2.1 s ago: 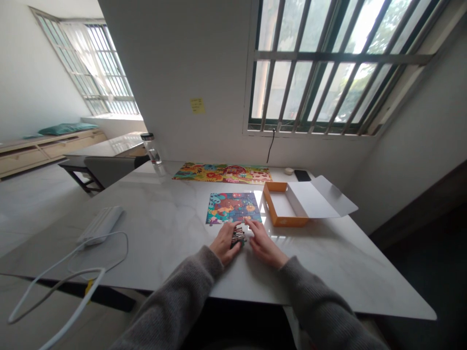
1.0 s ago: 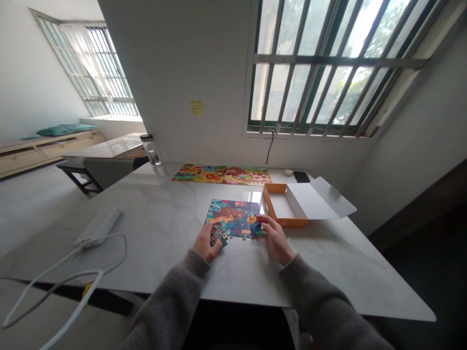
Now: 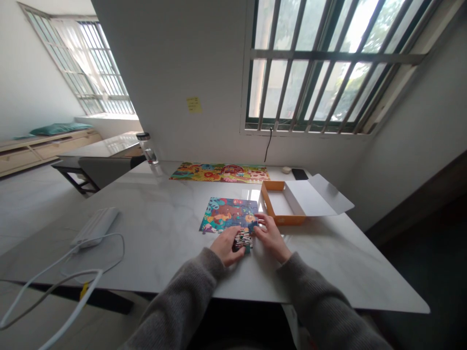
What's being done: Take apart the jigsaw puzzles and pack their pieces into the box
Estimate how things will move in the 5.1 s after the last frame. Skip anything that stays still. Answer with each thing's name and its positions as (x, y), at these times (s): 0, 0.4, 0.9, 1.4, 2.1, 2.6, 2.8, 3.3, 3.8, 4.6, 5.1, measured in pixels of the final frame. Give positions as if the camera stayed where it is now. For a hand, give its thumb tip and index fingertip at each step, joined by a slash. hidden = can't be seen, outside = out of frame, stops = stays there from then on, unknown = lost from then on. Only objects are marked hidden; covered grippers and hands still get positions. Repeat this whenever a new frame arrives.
teal puzzle corner pieces: (253, 227) (253, 228) (254, 227) (249, 243) hidden hidden hidden hidden hidden hidden hidden
dark blue puzzle strip: hidden hidden hidden hidden hidden hidden hidden hidden (243, 220) (239, 219) (252, 226)
left hand: (242, 249)/(245, 230) (243, 248)/(245, 231) (242, 248)/(245, 232) (247, 256)/(243, 230) (232, 246)/(235, 235) (235, 249)/(238, 233) (235, 248)/(238, 232) (235, 249)/(238, 232) (235, 250)/(239, 231) (235, 249)/(238, 232) (235, 250)/(237, 236)
right hand: (255, 227)/(255, 216) (256, 229)/(252, 217) (258, 224)/(256, 211) (253, 242)/(256, 244) (254, 239)/(249, 232) (247, 230)/(245, 223) (246, 228)/(243, 223) (250, 229)/(247, 222) (242, 229)/(241, 223) (245, 220)/(242, 215) (255, 228)/(248, 224)

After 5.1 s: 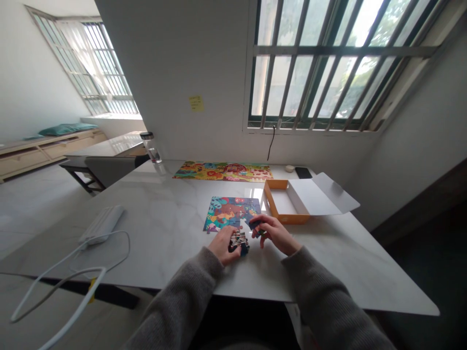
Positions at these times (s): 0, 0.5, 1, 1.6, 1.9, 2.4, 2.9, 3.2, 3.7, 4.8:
stack of puzzle pieces: (239, 242) (240, 242) (239, 241) (238, 241) (238, 242) (240, 242) (227, 242) (226, 241) (227, 241) (232, 241)
dark blue puzzle strip: (255, 225) (250, 248) (246, 248) (252, 243) (248, 246) hidden hidden hidden hidden hidden
blue and orange puzzle strip: hidden hidden hidden hidden hidden hidden hidden hidden (236, 223) (250, 216)
left hand: (238, 248)/(240, 234) (236, 251)/(241, 231) (238, 252)/(240, 231) (237, 253)/(241, 231) (236, 256)/(241, 232) (238, 253)/(241, 234) (224, 251)/(230, 233) (223, 249)/(227, 232) (224, 249)/(227, 232) (231, 249)/(231, 233)
right hand: (258, 226)/(251, 222) (262, 249)/(253, 253) (255, 250)/(247, 241) (254, 242)/(256, 246) (252, 247)/(254, 245) (250, 248)/(248, 242) (249, 233)/(245, 230) (245, 229)/(242, 229) (242, 230)/(232, 223) (258, 213)/(256, 214)

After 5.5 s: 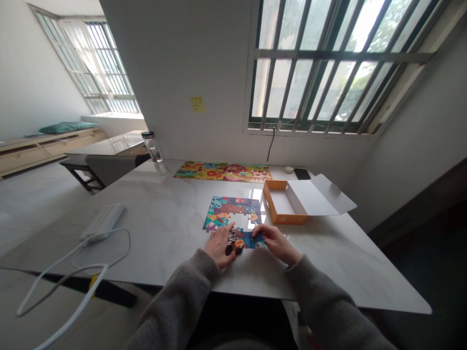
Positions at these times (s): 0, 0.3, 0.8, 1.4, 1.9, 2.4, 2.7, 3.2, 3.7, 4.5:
stack of puzzle pieces: (234, 239) (234, 239) (235, 240) (236, 239) (236, 241) (236, 241) (242, 241) (246, 239) (245, 239) (247, 235)
left hand: (233, 251)/(234, 224) (233, 251)/(236, 222) (234, 258)/(238, 224) (235, 251)/(238, 225) (230, 256)/(239, 226) (230, 254)/(238, 227) (233, 255)/(242, 226) (211, 236)/(220, 220) (204, 227)/(216, 222) (232, 231)/(238, 218)
right hand: (256, 238)/(255, 237) (259, 236)/(252, 240) (249, 244)/(243, 239) (252, 241)/(256, 249) (247, 247)/(249, 247) (244, 252)/(245, 246) (247, 252)/(241, 227) (252, 249)/(245, 228) (250, 250)/(245, 227) (250, 244)/(248, 220)

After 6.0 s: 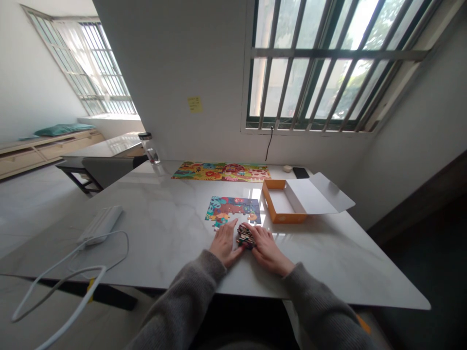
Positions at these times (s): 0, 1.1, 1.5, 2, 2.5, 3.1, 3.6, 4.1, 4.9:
stack of puzzle pieces: (245, 237) (246, 238) (244, 238) (246, 235) (246, 236) (242, 238) (236, 237) stops
teal patterned puzzle pieces: (219, 223) (223, 224) (223, 219) (233, 238) hidden hidden hidden hidden hidden
left hand: (242, 244)/(239, 222) (218, 232)/(224, 219) (221, 221)/(226, 218) (230, 237)/(231, 237) (237, 245)/(237, 245) (239, 250)/(243, 223) (233, 248)/(239, 223) stops
right hand: (256, 249)/(244, 224) (248, 246)/(245, 225) (248, 246)/(245, 223) (247, 244)/(247, 218) (250, 245)/(246, 221) (252, 251)/(240, 222) (253, 236)/(243, 218) (249, 206)/(243, 200) (244, 198)/(245, 200)

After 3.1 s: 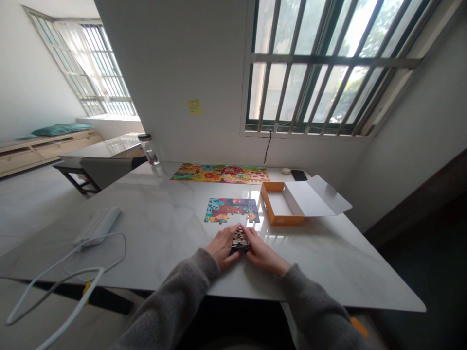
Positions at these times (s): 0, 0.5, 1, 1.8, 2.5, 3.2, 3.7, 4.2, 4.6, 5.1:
dark purple puzzle section: hidden (251, 209) (247, 207) (245, 211) (245, 215) (248, 218) (247, 215) (244, 216) (243, 218) (240, 225)
left hand: (238, 252)/(242, 225) (231, 250)/(238, 225) (232, 246)/(237, 222) (231, 247)/(236, 222) (232, 247)/(236, 222) (231, 247)/(239, 223) (230, 248)/(240, 222) (232, 247)/(236, 220) stops
right hand: (250, 252)/(239, 223) (252, 238)/(242, 219) (247, 208)/(242, 202) (243, 200)/(244, 201) (250, 203)/(250, 206) (256, 204)/(255, 209) (253, 205)/(248, 204) (245, 213)/(240, 208) (241, 218)/(241, 216) (243, 224)/(244, 226)

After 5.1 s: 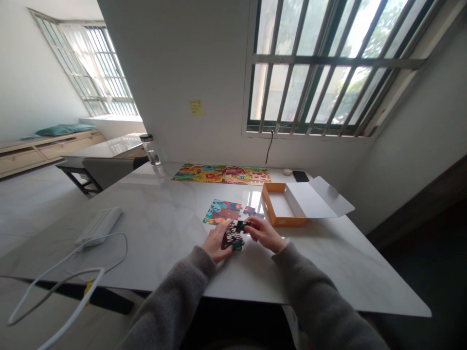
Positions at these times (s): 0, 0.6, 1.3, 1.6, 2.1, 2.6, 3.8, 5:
stack of puzzle pieces: (233, 236) (234, 237) (233, 238) (233, 238) (232, 239) (234, 241) (235, 239) (244, 241)
dark blue puzzle piece: hidden (258, 227) (258, 223) (250, 232) (237, 247) hidden hidden hidden
left hand: (230, 248)/(234, 221) (231, 250)/(236, 222) (229, 251)/(235, 223) (229, 252)/(235, 222) (229, 251)/(232, 222) (229, 253)/(236, 225) (231, 253)/(234, 222) (205, 224)/(207, 212)
right hand: (244, 226)/(245, 227) (240, 249)/(243, 245) (258, 228)/(258, 216) (254, 229)/(255, 228) (241, 243)/(241, 242) (248, 213)/(247, 204) (243, 253)/(246, 255) (246, 253)/(241, 226)

